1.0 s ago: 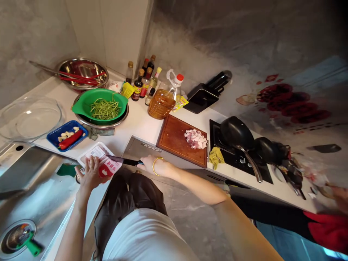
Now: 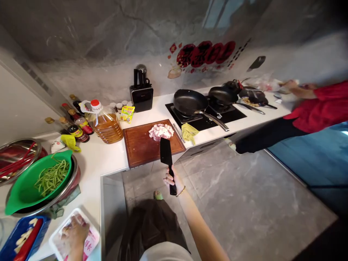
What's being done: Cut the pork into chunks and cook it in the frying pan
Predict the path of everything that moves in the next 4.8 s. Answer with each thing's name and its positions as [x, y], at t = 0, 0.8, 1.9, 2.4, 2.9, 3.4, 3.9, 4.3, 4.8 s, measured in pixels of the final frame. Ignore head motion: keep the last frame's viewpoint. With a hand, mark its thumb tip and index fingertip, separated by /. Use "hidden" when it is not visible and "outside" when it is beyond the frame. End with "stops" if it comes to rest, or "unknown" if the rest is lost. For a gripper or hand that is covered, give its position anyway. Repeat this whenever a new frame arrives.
black cleaver: [166, 157] [120, 190] [79, 217] [126, 171] [171, 152] [178, 149] [160, 161] [147, 170] [132, 180]
white pork tray with red label: [75, 238] [47, 250] outside [48, 253] [91, 226] [91, 226] [91, 226] [91, 226] [71, 239]
left hand: [84, 220]/[75, 215] [79, 219]/[79, 215] [66, 231]/[73, 226] [62, 239]/[68, 239] [109, 207]/[104, 196] [160, 183]/[159, 178] [152, 188]/[151, 184] [125, 202]/[124, 199] [88, 218]/[71, 225]
right hand: [173, 164]/[167, 172] [132, 195]/[136, 191] [88, 217]/[100, 208] [135, 177]/[139, 186] [176, 158]/[173, 163] [183, 154]/[182, 163] [171, 172]/[171, 178] [161, 180]/[163, 182] [147, 188]/[149, 187]

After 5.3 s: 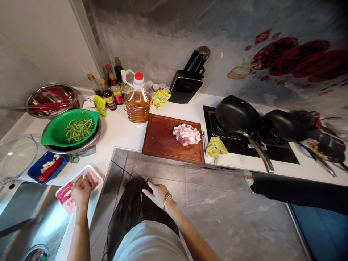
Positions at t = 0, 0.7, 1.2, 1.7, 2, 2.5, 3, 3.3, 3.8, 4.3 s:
black cleaver: [130, 175] [115, 169] [90, 168] [89, 168] [94, 168] [103, 168] [104, 170] [105, 170] [108, 166] [145, 158]
white pork tray with red label: [79, 188] [69, 183] [70, 182] [75, 181] [77, 179] [79, 179] [72, 183] [73, 183] [73, 183] [79, 185]
left hand: [85, 178]/[85, 176] [93, 175]/[94, 174] [93, 176]/[92, 173] [92, 176]/[91, 173] [93, 175]/[91, 173] [93, 175]/[91, 174] [44, 182]/[49, 182] [24, 181]/[27, 183] unknown
right hand: [143, 189]/[145, 187] [119, 176]/[125, 172] [88, 174]/[98, 167] [88, 174]/[97, 167] [97, 174]/[105, 168] [107, 176]/[116, 170] [107, 175]/[117, 169] [109, 177]/[119, 171] [118, 183]/[124, 185] [148, 178]/[149, 184]

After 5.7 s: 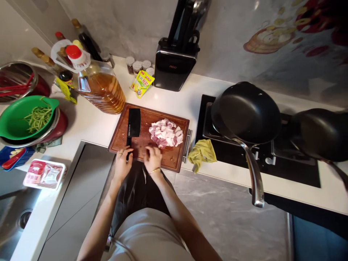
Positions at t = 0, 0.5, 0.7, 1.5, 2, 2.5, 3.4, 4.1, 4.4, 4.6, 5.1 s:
handful of pork chunks: hidden hidden hidden [170, 149] [170, 149] [171, 152] [167, 152] [175, 156] stops
left hand: [131, 154]/[133, 150] [155, 141]/[155, 137] [154, 140]/[153, 137] [154, 142]/[151, 137] [154, 143]/[153, 140] [156, 144]/[152, 140] [166, 154]/[164, 152] [166, 148]/[166, 144] [165, 144]/[164, 141] [159, 140]/[158, 141] [162, 146]/[164, 141]
right hand: [146, 153]/[146, 147] [159, 144]/[158, 141] [160, 143]/[161, 140] [172, 148]/[172, 147] [175, 148]/[173, 148] [175, 152]/[173, 151] [172, 153]/[171, 151] [174, 159]/[177, 154] [174, 158]/[176, 155] [177, 159]/[178, 156] [178, 157]/[178, 154]

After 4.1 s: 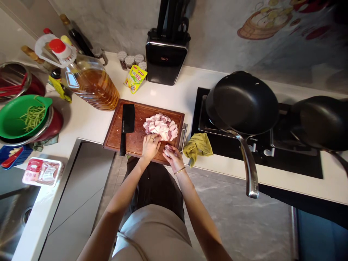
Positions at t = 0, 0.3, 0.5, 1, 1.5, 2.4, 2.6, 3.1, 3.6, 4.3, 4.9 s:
handful of pork chunks: [169, 149] [167, 151] [169, 152] [168, 151] [171, 152] [174, 135] [175, 132] [171, 124] [171, 126] [174, 136] [171, 146]
left hand: [160, 142]/[161, 138] [159, 138]/[158, 135] [152, 134]/[153, 135] [156, 141]/[158, 135] [155, 144]/[154, 137] [160, 142]/[164, 133] [158, 140]/[160, 131] [148, 141]/[148, 132] [159, 137]/[163, 131] [148, 145]/[150, 136] [145, 141]/[148, 134]
right hand: [168, 152]/[171, 148] [167, 152]/[170, 149] [170, 152]/[172, 149] [172, 150]/[172, 148] [176, 149]/[174, 148] [170, 136]/[171, 130] [170, 131]/[170, 126] [165, 126]/[167, 124] [166, 127]/[166, 123] [175, 129]/[170, 130] [174, 145]/[171, 140]

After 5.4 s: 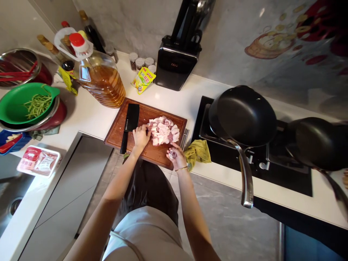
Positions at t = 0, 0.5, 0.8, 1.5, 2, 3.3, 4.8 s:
handful of pork chunks: [173, 154] [172, 137] [173, 137] [176, 142] [170, 146] [174, 155] [174, 155]
left hand: [149, 132]/[148, 128] [149, 134]/[148, 129] [149, 135]/[148, 130] [161, 142]/[164, 136] [167, 142]/[169, 141] [173, 161]/[175, 151] [172, 136]/[174, 136]
right hand: [173, 148]/[173, 144] [168, 137]/[169, 132] [168, 137]/[169, 135] [175, 135]/[171, 134] [176, 142]/[173, 141] [179, 151]/[172, 142] [172, 153]/[175, 150]

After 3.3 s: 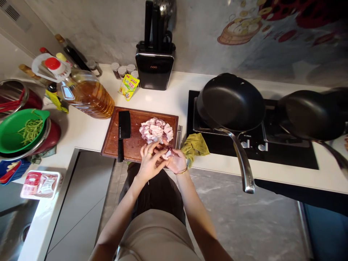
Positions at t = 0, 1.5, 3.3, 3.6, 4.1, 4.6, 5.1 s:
handful of pork chunks: [167, 154] [169, 154] [166, 145] [164, 146] [162, 150] [162, 148] [166, 150]
left hand: [167, 160]/[167, 150] [164, 136]/[167, 135] [144, 137]/[142, 135] [143, 137]/[143, 137] [138, 136]/[139, 139] [162, 156]/[163, 152] [158, 147]/[157, 150]
right hand: [171, 149]/[164, 141] [166, 152]/[169, 148] [161, 145]/[165, 141] [159, 146]/[162, 143] [162, 145]/[163, 142] [166, 142]/[160, 141] [171, 141]/[164, 144]

